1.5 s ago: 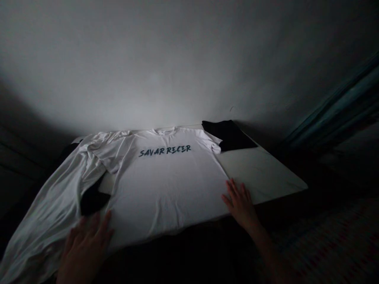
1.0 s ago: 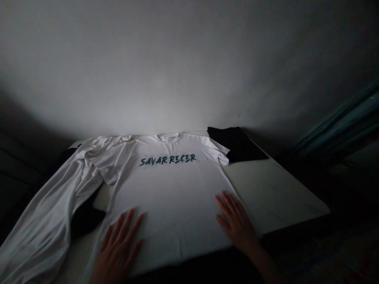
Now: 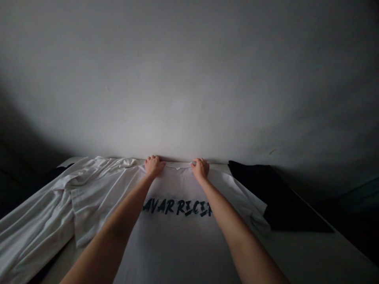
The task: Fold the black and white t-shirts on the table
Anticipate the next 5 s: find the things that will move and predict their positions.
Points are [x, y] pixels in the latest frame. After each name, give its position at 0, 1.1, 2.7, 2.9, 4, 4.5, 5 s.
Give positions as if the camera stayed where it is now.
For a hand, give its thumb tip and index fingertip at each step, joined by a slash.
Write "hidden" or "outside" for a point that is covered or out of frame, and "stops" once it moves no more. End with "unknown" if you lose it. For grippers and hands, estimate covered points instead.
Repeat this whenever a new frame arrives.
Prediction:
white t-shirt with dark lettering: [178, 237] [167, 256] [169, 254] [169, 254] [169, 254] [183, 228] [190, 230]
left hand: [163, 162]/[160, 161] [106, 184]/[102, 176] unknown
right hand: [192, 164]/[192, 162] [169, 179]/[166, 175] [133, 181]/[136, 174] [139, 184]/[138, 175] [167, 175]/[167, 167] [250, 186]/[251, 187] [260, 197]/[255, 190]

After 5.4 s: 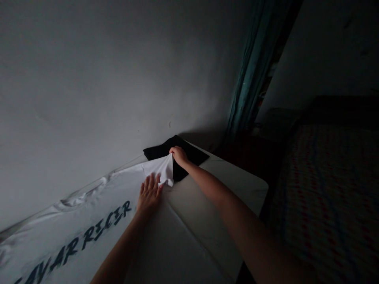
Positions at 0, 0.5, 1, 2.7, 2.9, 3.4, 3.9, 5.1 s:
white t-shirt with dark lettering: [98, 260] [98, 261] [99, 264] outside outside outside outside outside
left hand: [159, 189]/[159, 177] [164, 185]/[159, 172] [163, 175]/[163, 175] [134, 203]/[134, 190] [35, 252]/[29, 243] outside outside unknown
right hand: [173, 153]/[168, 154] [164, 166]/[166, 166] [166, 153]/[165, 155] [110, 180]/[109, 178] [51, 224]/[49, 225] outside outside [58, 218]/[56, 215]

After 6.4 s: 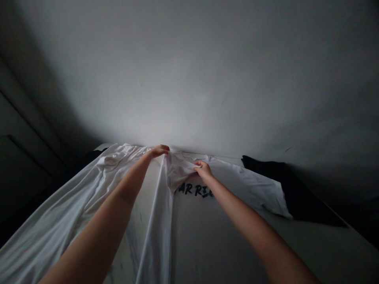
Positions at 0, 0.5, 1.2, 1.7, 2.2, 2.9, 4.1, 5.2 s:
left hand: [167, 154]/[168, 155] [169, 156]/[173, 154] [171, 156]/[174, 155] [172, 155]/[173, 154] [171, 155]/[172, 153] [170, 155]/[168, 153] [177, 176]/[176, 169] [186, 188]/[179, 169]
right hand: [193, 169]/[193, 164] [198, 172]/[193, 167] [198, 190]/[193, 187] [208, 173]/[201, 169] [209, 169]/[204, 168] [196, 163]/[194, 158] [195, 194]/[202, 192] [208, 171]/[201, 167]

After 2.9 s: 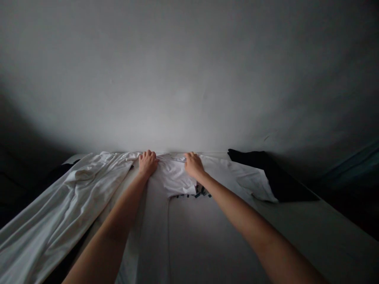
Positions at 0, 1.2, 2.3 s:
white t-shirt with dark lettering: [189, 223] [194, 231] [194, 226]
left hand: [157, 159]/[155, 157] [166, 180]/[165, 172] [177, 191]/[168, 172]
right hand: [185, 163]/[182, 158] [187, 196]/[195, 193] [198, 170]/[191, 167]

